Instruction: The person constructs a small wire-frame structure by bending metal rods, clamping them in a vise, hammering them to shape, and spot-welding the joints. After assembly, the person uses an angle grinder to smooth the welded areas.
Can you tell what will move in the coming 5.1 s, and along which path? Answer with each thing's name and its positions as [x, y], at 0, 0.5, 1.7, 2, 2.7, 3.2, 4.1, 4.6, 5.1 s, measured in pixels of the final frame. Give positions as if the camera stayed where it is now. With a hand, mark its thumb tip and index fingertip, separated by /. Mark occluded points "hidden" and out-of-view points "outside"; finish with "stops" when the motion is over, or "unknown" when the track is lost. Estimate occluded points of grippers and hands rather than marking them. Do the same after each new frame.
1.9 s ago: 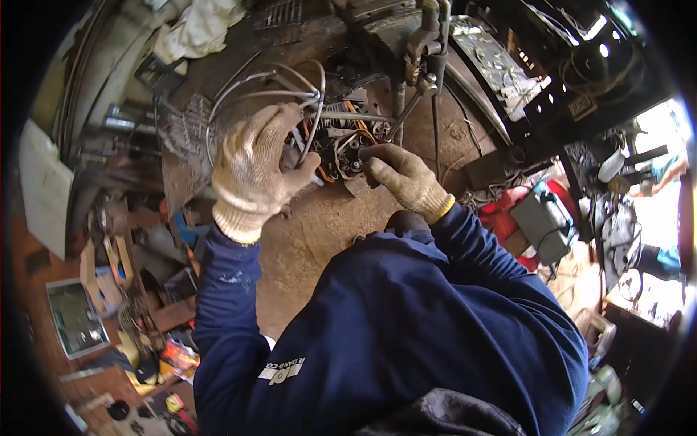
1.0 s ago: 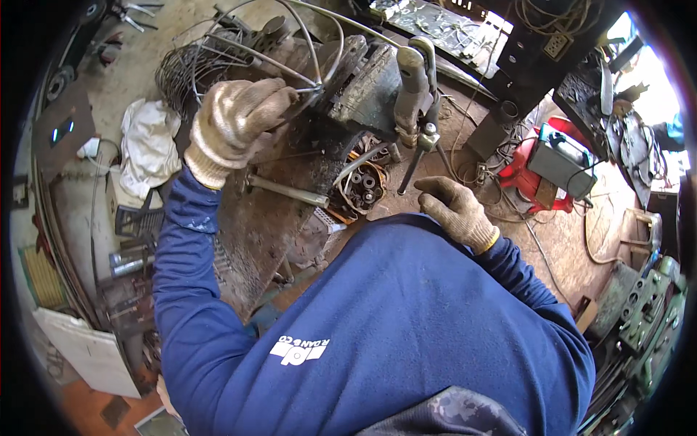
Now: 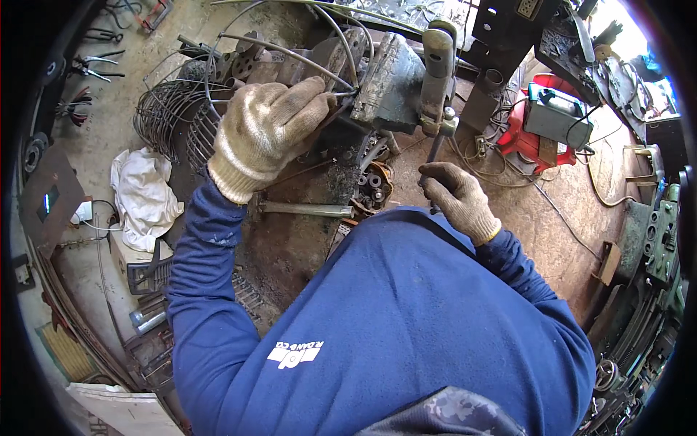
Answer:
domed wire frame: [285, 61] [285, 60] [296, 46] [291, 64] [296, 73] [294, 63] [301, 58] [301, 62] [292, 73]
locking welding clamp with cable: [438, 76] [438, 76] [425, 77] [432, 79] [451, 89] [474, 83] [623, 167] [661, 115] hidden
left hand: [300, 131]/[328, 95] [296, 129]/[324, 91] [299, 117]/[314, 90] [298, 117]/[321, 91] [311, 124]/[326, 90] [301, 123]/[325, 87] [315, 127]/[319, 91] [311, 134]/[307, 96] [283, 157]/[282, 121]
right hand: [428, 183]/[424, 170] [437, 176]/[441, 167] [421, 117]/[415, 91] [431, 119]/[419, 92] [428, 125]/[420, 98] [450, 88]/[423, 84] [570, 148]/[568, 137] [639, 101]/[635, 101] unknown

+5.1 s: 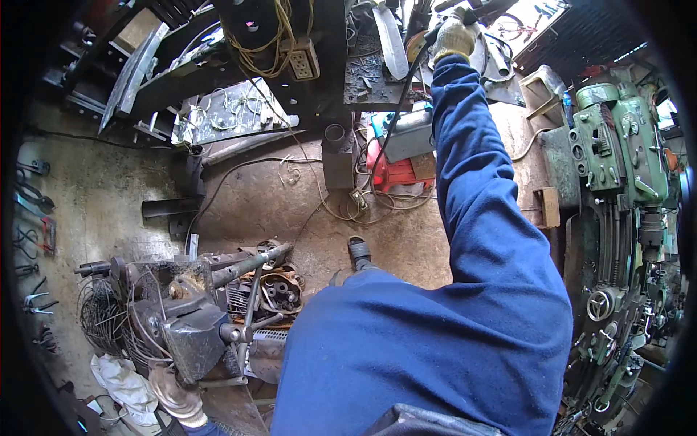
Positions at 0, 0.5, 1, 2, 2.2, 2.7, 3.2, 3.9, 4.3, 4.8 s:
domed wire frame: [150, 322] [151, 321] [153, 316] [153, 346] [151, 349] [141, 355] [141, 351] [141, 341] [134, 344] [133, 346]
locking welding clamp with cable: [475, 13] [451, 4] [455, 6] hidden hidden [409, 49] stops
steel vise handle: [261, 324] [261, 324] [261, 324] [261, 324] [261, 324] [257, 346] [197, 350] [205, 406] [251, 320] [242, 401]
left hand: [184, 374]/[166, 371] [191, 377]/[168, 371] [188, 373]/[169, 369] [189, 368]/[170, 361] [187, 361]/[165, 354] [177, 364]/[160, 361] [182, 362]/[160, 356] [182, 359]/[167, 353] [177, 361]/[168, 359] [171, 361]/[160, 364]
right hand: [456, 5]/[450, 14] [432, 5]/[441, 5] [439, 10]/[441, 19] [304, 256]/[299, 235] [288, 301]/[284, 277] [260, 351]/[263, 353] [234, 313]/[222, 260] [233, 386]/[200, 355] [253, 285]/[246, 254] [253, 359]/[234, 346]

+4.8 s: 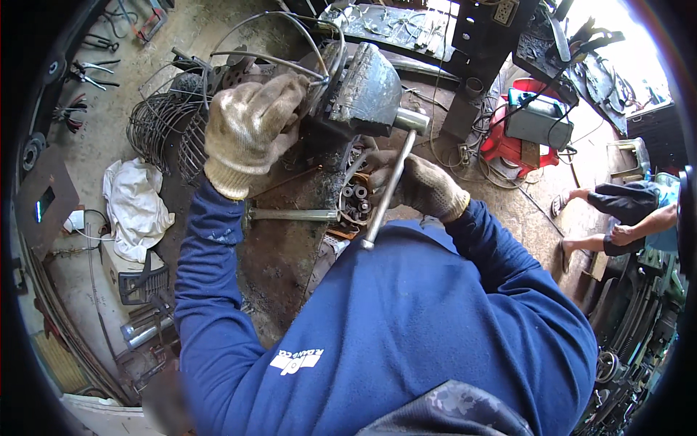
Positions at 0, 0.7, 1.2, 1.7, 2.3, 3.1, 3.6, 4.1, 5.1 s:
domed wire frame: [272, 60] [275, 63] [278, 63] [278, 63] [285, 70] [270, 64] [258, 79] [202, 141] [310, 207]
steel vise handle: [390, 187] [427, 84] [415, 133] [420, 127] [427, 51] [393, 135] [413, 137] stops
left hand: [285, 124]/[302, 89] [295, 124]/[315, 97] [296, 129]/[314, 98] [295, 128]/[312, 96] [299, 131]/[313, 89] [277, 114]/[274, 64] [263, 152]/[213, 73] [215, 235]/[138, 124] [290, 234]/[277, 159]
right hand: [416, 159]/[372, 155] [427, 76]/[423, 57] [431, 109]/[403, 132] [432, 107]/[411, 124] [423, 82]/[411, 59] [378, 190]/[377, 177] [407, 133]/[400, 119] [370, 97]/[376, 31] [317, 160]/[314, 135]

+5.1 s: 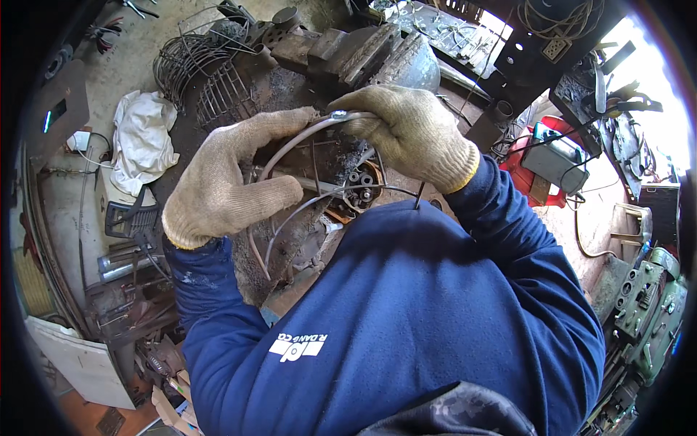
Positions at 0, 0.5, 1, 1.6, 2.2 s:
domed wire frame: [325, 174] [313, 175] [246, 154] [270, 189] [287, 192]
left hand: [300, 194]/[304, 120] [282, 186]/[290, 121] [238, 236]/[191, 218] [249, 211]/[272, 198] [263, 226]/[281, 223]
right hand: [344, 131]/[346, 106] [336, 133]/[332, 109] [281, 137]/[271, 102] [302, 216]/[278, 199] [330, 187]/[368, 150]

